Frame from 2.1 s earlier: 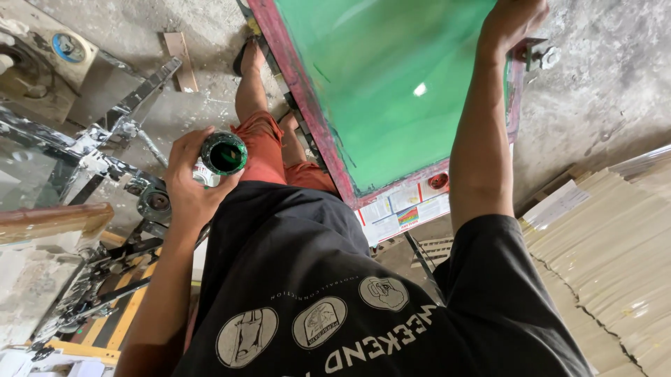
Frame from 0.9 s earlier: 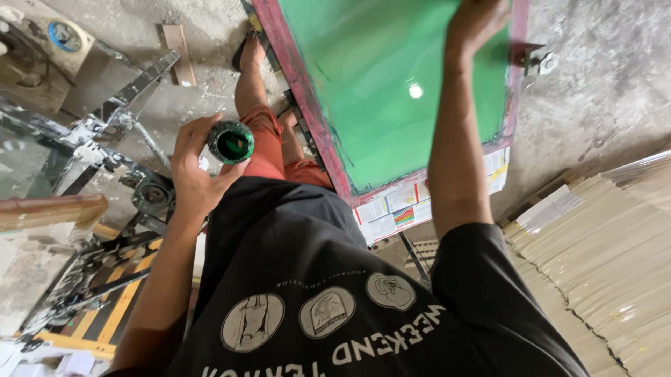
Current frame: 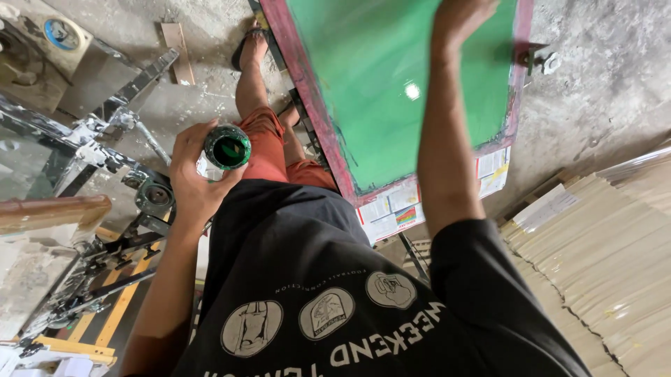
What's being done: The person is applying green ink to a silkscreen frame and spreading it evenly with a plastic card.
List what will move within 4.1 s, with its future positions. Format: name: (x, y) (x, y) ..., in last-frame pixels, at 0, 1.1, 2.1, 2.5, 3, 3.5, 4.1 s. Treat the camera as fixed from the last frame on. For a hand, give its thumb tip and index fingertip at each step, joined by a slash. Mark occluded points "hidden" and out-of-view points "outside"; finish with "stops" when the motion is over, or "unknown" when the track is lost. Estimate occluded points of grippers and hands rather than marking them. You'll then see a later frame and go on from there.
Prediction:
small jar of green ink: (226, 149) (216, 140) (229, 139) (229, 147) (259, 161) (253, 185) (274, 183)
gray plastic card: hidden outside (313, 93) (503, 72) (359, 132) (439, 102) (504, 118)
left hand: (243, 161)/(214, 123) (232, 150)/(199, 115) (247, 152)/(213, 115) (245, 160)/(217, 124) (273, 174)/(252, 136) (267, 196)/(251, 161) (284, 194)/(273, 159)
right hand: (431, 8)/outside (411, 2)/outside (342, 93)/(333, 80) (502, 88)/(510, 72) (390, 143)/(386, 131) (440, 131)/(444, 114) (502, 126)/(508, 115)

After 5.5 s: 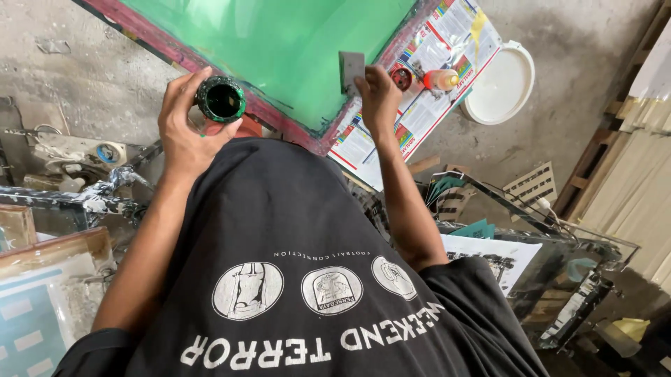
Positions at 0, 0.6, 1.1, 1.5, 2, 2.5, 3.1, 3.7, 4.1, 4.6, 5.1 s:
small jar of green ink: (220, 102) (134, 111) (133, 74) (119, 93) (126, 91) (122, 72) (86, 52) (82, 51) (90, 58) (83, 55) (77, 68)
gray plastic card: (351, 71) outside outside (319, 21) outside (287, 114) (191, 39) outside outside (122, 19) (174, 20)
left hand: (236, 118)/(207, 70) (158, 123)/(116, 91) (154, 89)/(113, 54) (143, 102)/(99, 72) (147, 105)/(105, 73) (145, 87)/(98, 49) (109, 62)/(63, 31) (105, 59)/(60, 33) (114, 67)/(71, 43) (106, 63)/(61, 37) (100, 77)/(53, 49)
right hand: (357, 78)/(363, 70) outside (375, 6)/outside (362, 54)/(354, 45) outside (329, 127)/(326, 120) outside (174, 1)/outside outside (211, 36)/(189, 29) unknown

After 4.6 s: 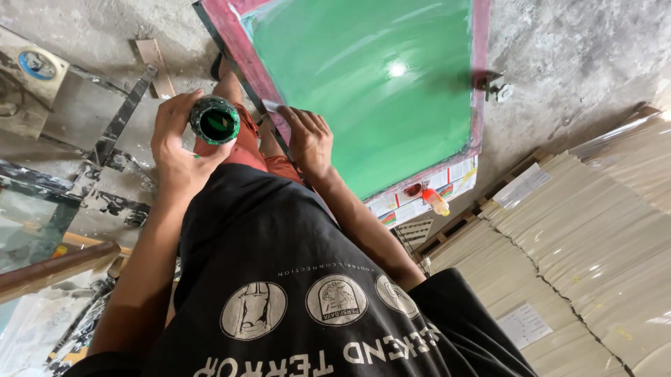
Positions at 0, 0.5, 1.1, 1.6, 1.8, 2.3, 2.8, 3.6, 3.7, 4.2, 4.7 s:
small jar of green ink: (215, 120) (201, 129) (268, 119) (370, 199) (376, 215) (386, 231) (380, 226) (383, 222) stops
gray plastic card: (276, 115) (323, 143) (373, 172) (401, 231) (417, 217) (417, 217) (417, 217) (417, 217) (417, 217) hidden hidden
left hand: (231, 133)/(198, 94) (218, 142)/(184, 101) (284, 141)/(270, 92) (361, 209)/(385, 187) (365, 223)/(390, 206) (376, 243)/(397, 222) (374, 272)/(415, 226) (373, 376)/(501, 349) outside/(507, 358) outside/(398, 265) (3, 360)/(216, 137)

